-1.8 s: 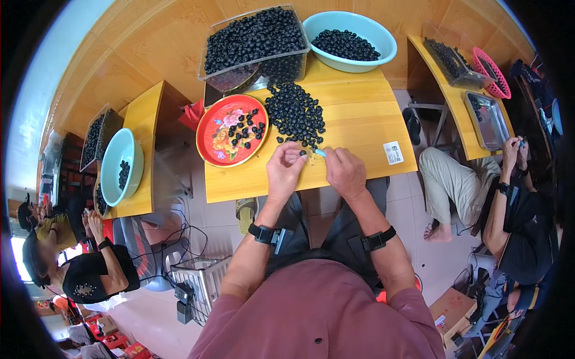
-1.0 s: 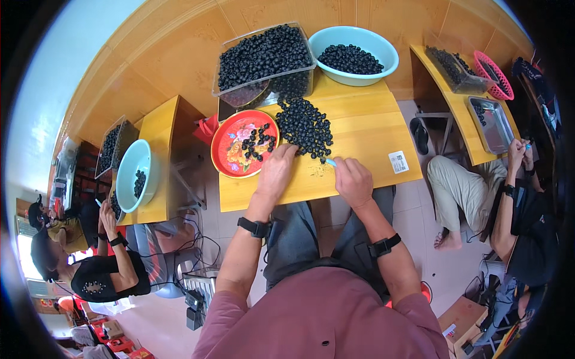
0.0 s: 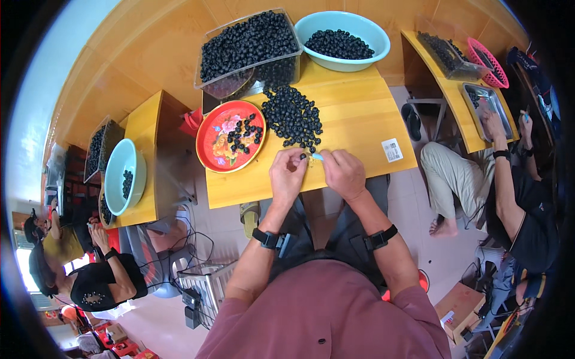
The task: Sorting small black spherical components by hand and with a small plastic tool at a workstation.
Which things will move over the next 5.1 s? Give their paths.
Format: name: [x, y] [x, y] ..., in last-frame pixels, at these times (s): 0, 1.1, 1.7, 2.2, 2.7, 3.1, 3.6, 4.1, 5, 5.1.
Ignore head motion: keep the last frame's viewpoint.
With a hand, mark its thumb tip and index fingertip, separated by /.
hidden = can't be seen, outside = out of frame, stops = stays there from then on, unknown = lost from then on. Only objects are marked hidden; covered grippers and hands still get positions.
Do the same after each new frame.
small black bead: hidden hidden hidden [287, 144] [296, 153] [302, 156] [306, 158] [303, 157] stops
left hand: [304, 159]/[301, 150] [304, 159]/[301, 149] [255, 139]/[254, 132] [289, 148]/[286, 140] [300, 155]/[297, 149] [305, 158]/[302, 151] [308, 161]/[304, 151] [306, 160]/[298, 149] stops

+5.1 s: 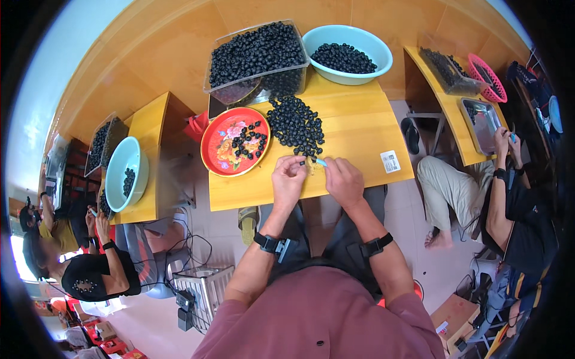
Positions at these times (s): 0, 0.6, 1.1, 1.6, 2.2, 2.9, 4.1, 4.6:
small blue-handled blade tool: [321, 162] [317, 168] [317, 168] [320, 162] [323, 159] [336, 151] [334, 153] [340, 152]
left hand: [305, 165]/[303, 158] [309, 168]/[304, 157] [310, 170]/[305, 158] [301, 167]/[298, 161] outside/[394, 351] [322, 198]/[322, 191] [305, 157]/[300, 151] [302, 157]/[298, 150]
right hand: [328, 166]/[328, 161] [325, 170]/[325, 165] [324, 171]/[325, 166] [328, 166]/[328, 164] [332, 166]/[332, 160] [341, 155]/[342, 154] [338, 158]/[340, 152] [344, 157]/[345, 152]

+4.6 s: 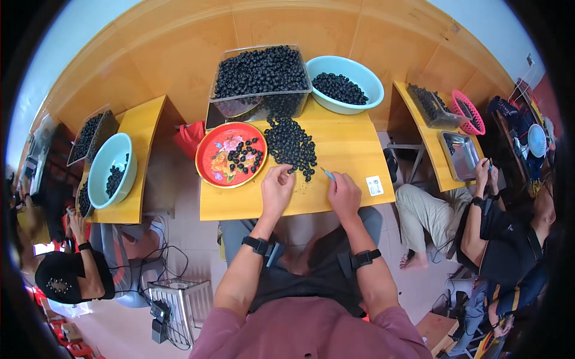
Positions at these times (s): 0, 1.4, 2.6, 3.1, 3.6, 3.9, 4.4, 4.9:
small blue-handled blade tool: [329, 174] [318, 175] [312, 182] [321, 180] [320, 175] [321, 176] [316, 178] [309, 184]
small black bead: [290, 171] [297, 177] [298, 183] hidden hidden hidden hidden hidden
left hand: [292, 176]/[289, 169] [299, 179]/[295, 170] [299, 186]/[291, 173] [296, 180]/[296, 175] [298, 179]/[292, 173] [305, 180]/[304, 173] [300, 182]/[298, 173] [301, 184]/[299, 171]
right hand: [332, 179]/[334, 174] [322, 179]/[324, 176] [320, 187]/[320, 186] [325, 185]/[326, 180] [324, 181]/[326, 177] [324, 181]/[326, 177] [323, 183]/[324, 180] [316, 188]/[317, 183]

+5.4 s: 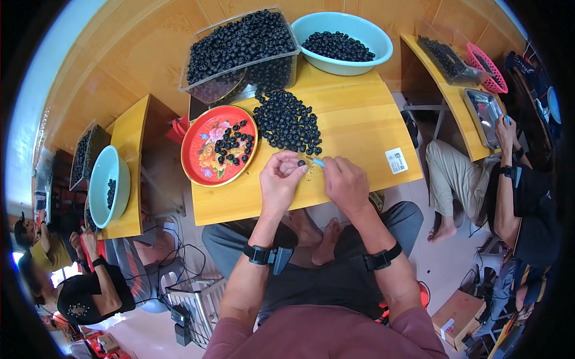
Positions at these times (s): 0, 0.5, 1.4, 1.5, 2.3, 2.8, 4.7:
small blue-handled blade tool: [318, 162] [321, 160] [331, 152] [332, 152] [329, 154] [327, 159] [321, 162]
left hand: [304, 167]/[296, 153] [305, 167]/[300, 160] [286, 158]/[285, 148] [296, 159]/[295, 151] [303, 162]/[299, 158] [303, 166]/[301, 157] [298, 167]/[295, 160]
right hand: [327, 167]/[328, 165] [329, 166]/[330, 162] [337, 162]/[338, 153] [337, 161]/[339, 153] [334, 161]/[336, 154] [335, 164]/[334, 157] [324, 166]/[325, 163]

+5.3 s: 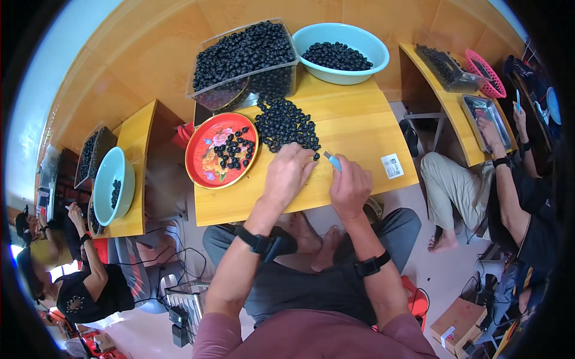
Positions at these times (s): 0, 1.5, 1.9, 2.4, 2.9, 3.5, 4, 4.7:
small blue-handled blade tool: [334, 162] [320, 168] [312, 175] [311, 174] [314, 170] stops
small black bead: [316, 156] [298, 170] [301, 172] [302, 172] [301, 172] hidden hidden hidden
left hand: [311, 164]/[309, 157] [301, 172]/[297, 165] [303, 175]/[298, 166] [304, 176]/[299, 166] [302, 175]/[295, 171] [248, 155]/[246, 149] [289, 163]/[281, 158] [298, 171]/[290, 164]
right hand: [336, 168]/[338, 156] [328, 172]/[326, 162] [323, 180]/[318, 168] [322, 179]/[318, 168] [324, 175]/[322, 165] stops

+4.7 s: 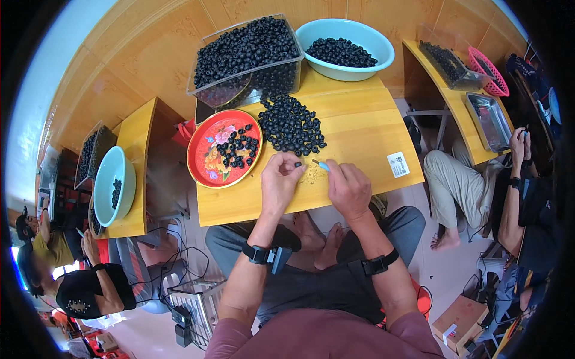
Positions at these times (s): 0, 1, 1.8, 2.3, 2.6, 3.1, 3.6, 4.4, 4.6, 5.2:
small black bead: [297, 164] [309, 168] [307, 168] [305, 168] [302, 167] [308, 168] [308, 168] hidden hidden hidden
left hand: [303, 169]/[296, 162] [310, 173]/[305, 160] [310, 173]/[300, 158] [310, 171]/[304, 163] [307, 169]/[303, 161] [309, 173]/[306, 161] [310, 172]/[302, 161] [274, 155]/[273, 147] [292, 154]/[292, 145] [286, 159]/[289, 149]

